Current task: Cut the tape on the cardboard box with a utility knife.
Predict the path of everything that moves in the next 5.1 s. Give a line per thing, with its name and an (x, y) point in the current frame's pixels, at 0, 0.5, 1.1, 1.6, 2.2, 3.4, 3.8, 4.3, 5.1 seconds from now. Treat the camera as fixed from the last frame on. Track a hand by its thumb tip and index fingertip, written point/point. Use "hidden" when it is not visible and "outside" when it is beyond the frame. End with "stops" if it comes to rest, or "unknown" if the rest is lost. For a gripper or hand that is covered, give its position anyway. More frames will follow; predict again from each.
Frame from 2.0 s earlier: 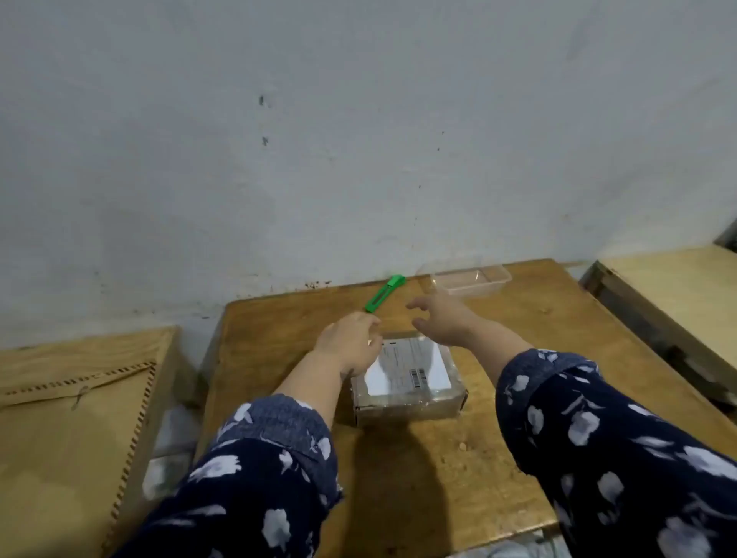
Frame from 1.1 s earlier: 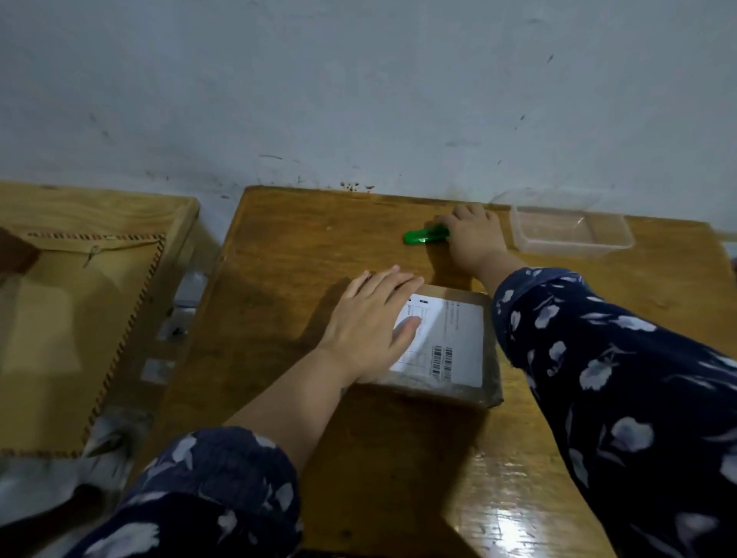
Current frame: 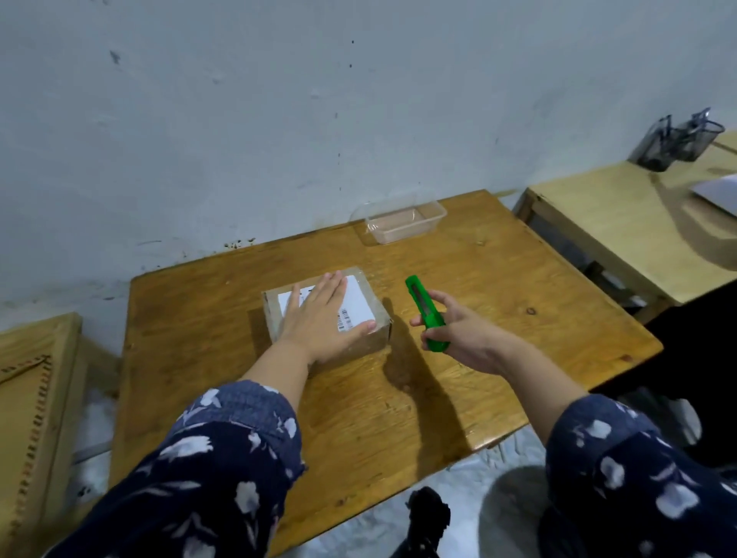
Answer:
green utility knife: (427, 313) (384, 270) (369, 275) (359, 273) (375, 304) (382, 286) (373, 242) (367, 284) (364, 286)
cardboard box with white label: (327, 316) (311, 304) (311, 305) (311, 306) (312, 306) (314, 296) (305, 277) (292, 280) (294, 289)
left hand: (372, 319)/(344, 272) (355, 305)/(327, 260) (354, 306)/(328, 261) (347, 298)/(326, 263) (346, 299)/(327, 263) (347, 285)/(326, 253) (349, 281)/(324, 244) (335, 324)/(305, 261) (335, 327)/(308, 265)
right hand: (427, 339)/(423, 293) (386, 279)/(387, 257) (373, 290)/(367, 265) (371, 279)/(357, 270) (389, 304)/(372, 289) (381, 292)/(385, 267) (373, 247)/(375, 230) (366, 275)/(368, 260) (363, 277)/(361, 258)

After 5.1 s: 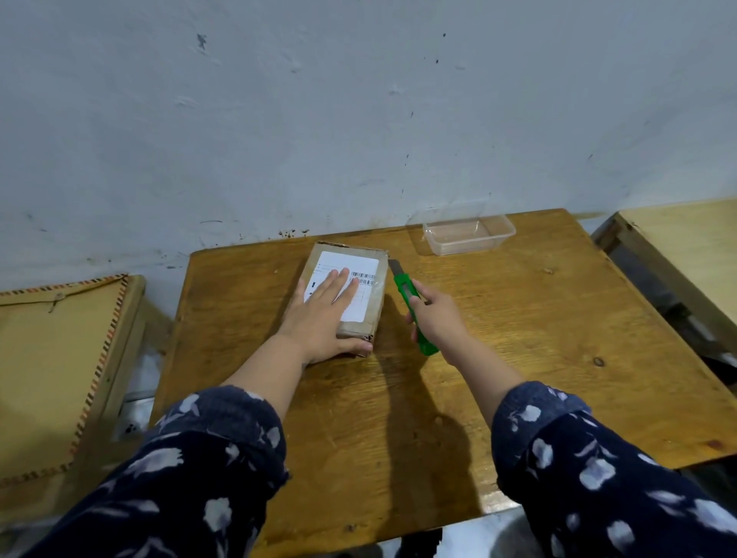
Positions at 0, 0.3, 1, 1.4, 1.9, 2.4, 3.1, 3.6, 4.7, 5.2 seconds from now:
green utility knife: (412, 305) (414, 308) (408, 350) (411, 357) (443, 311) (401, 287) (373, 294) (392, 290) stops
cardboard box with white label: (340, 295) (340, 296) (342, 298) (346, 302) (361, 279) (365, 272) stops
left hand: (375, 343)/(357, 272) (379, 341)/(357, 272) (385, 344)/(357, 276) (347, 345)/(333, 278) (375, 315)/(344, 264) (357, 312)/(335, 262) (353, 313)/(334, 263) (354, 313)/(335, 265) (361, 300)/(343, 261) (361, 301)/(345, 262)
right hand: (413, 294)/(414, 273) (417, 302)/(410, 281) (411, 346)/(401, 324) (418, 357)/(404, 334) (446, 312)/(444, 283) (416, 285)/(396, 268) (395, 286)/(371, 272) (428, 279)/(390, 265) (422, 283)/(396, 270) (428, 278)/(397, 264)

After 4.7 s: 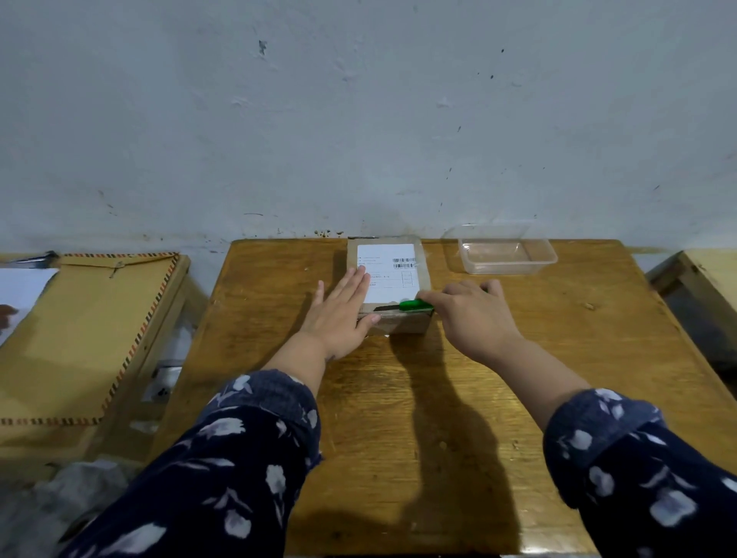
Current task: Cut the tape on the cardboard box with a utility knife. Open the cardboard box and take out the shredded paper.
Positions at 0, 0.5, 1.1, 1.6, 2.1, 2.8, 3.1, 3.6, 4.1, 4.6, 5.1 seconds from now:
green utility knife: (415, 305) (415, 305) (415, 308) (417, 306) (456, 308) (455, 287) (476, 296) (457, 288) (429, 277) (419, 265) (419, 275)
cardboard box with white label: (389, 283) (389, 284) (390, 283) (390, 283) (388, 283) (388, 282) (388, 286) (383, 286) (356, 300) (345, 306) (341, 319)
left hand: (379, 311)/(366, 269) (379, 311)/(368, 270) (378, 312)/(368, 270) (378, 312)/(367, 271) (379, 310)/(367, 270) (379, 306)/(371, 268) (412, 293)/(398, 262) (406, 280)/(388, 251) (372, 297)/(365, 260) (358, 301)/(352, 266) (353, 309)/(350, 272)
right hand: (441, 303)/(417, 285) (448, 299)/(418, 280) (445, 303)/(419, 286) (449, 301)/(420, 282) (493, 303)/(458, 286) (464, 291)/(456, 276) (473, 291)/(469, 270) (463, 287)/(455, 263) (430, 288)/(441, 269) (413, 278)/(430, 269) (388, 270)/(387, 261)

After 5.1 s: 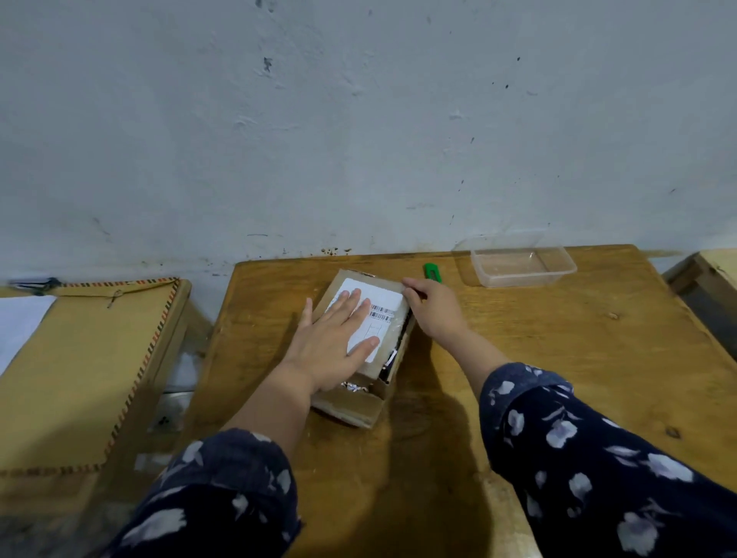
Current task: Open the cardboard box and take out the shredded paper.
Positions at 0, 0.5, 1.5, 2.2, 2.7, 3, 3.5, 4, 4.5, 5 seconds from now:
cardboard box with white label: (359, 343) (354, 381) (357, 352) (359, 352) (355, 366) stops
white shredded paper: hidden hidden (351, 376) (351, 376) (352, 384) (348, 386) (349, 376) (348, 374) (388, 315) (553, 378)
left hand: (375, 334)/(367, 293) (366, 429)/(347, 353) (309, 296)/(282, 245) (312, 286)/(311, 249) (345, 407)/(334, 341) (343, 430)/(339, 340) (343, 409)/(338, 329) (337, 410)/(344, 336) (385, 352)/(388, 270) (543, 409)/(550, 337)
right hand: (407, 289)/(404, 278) (413, 404)/(431, 377) (399, 264)/(403, 243) (394, 267)/(392, 247) (352, 415)/(361, 338) (353, 437)/(356, 335) (352, 415)/(353, 326) (349, 414)/(353, 334) (386, 369)/(404, 266) (546, 438)/(570, 339)

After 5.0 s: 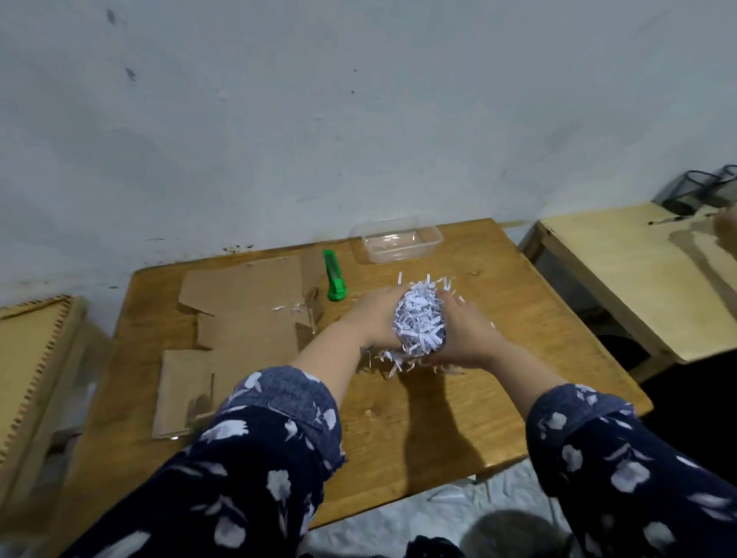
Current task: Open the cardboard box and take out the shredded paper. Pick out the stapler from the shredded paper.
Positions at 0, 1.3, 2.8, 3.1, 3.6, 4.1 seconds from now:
white shredded paper: (419, 321) (422, 330) (406, 340) stops
mint green stapler in card packaging: hidden hidden (412, 315) (425, 312) (458, 276) (478, 235)
left hand: (413, 347)/(416, 290) (397, 337)/(389, 304) (418, 363)/(386, 317) (418, 364)/(388, 316) (447, 296)/(422, 276) (444, 305)/(423, 281)
right hand: (416, 368)/(430, 289) (462, 320)/(454, 310) (405, 321)/(402, 310) (415, 319)/(422, 310) (434, 277)/(453, 265) (462, 223)/(471, 224)

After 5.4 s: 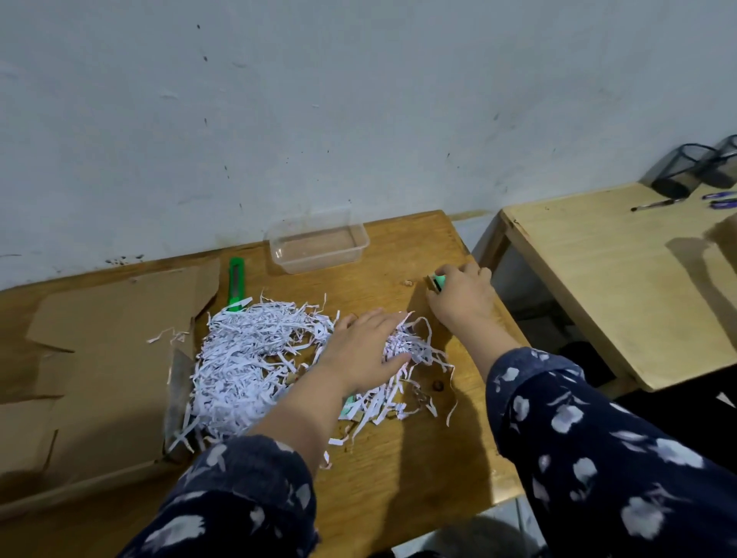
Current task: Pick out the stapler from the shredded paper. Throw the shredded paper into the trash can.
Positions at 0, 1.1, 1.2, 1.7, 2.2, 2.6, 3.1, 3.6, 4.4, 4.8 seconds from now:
mint green stapler in card packaging: (441, 284) (449, 300) stops
mint green stapler in card packaging: (348, 407) (308, 364) (315, 357) (292, 320) (297, 343) (300, 339) (317, 325) (439, 295) (470, 288) (474, 302)
left hand: (408, 348)/(406, 306) (298, 389)/(282, 342) (300, 367)/(278, 321) (319, 329)/(298, 305) (309, 359)/(296, 316) (312, 351)/(299, 317) (332, 351)/(318, 315) (384, 327)/(376, 316) (438, 349)/(422, 315) (356, 330)/(347, 306)
right hand: (431, 285)/(442, 268) (299, 379)/(308, 349) (295, 355)/(305, 325) (288, 294)/(302, 280) (308, 310)/(305, 314) (329, 299)/(318, 304) (310, 309)/(327, 303) (429, 274)/(444, 258) (454, 277)/(465, 268) (385, 326)/(389, 314)

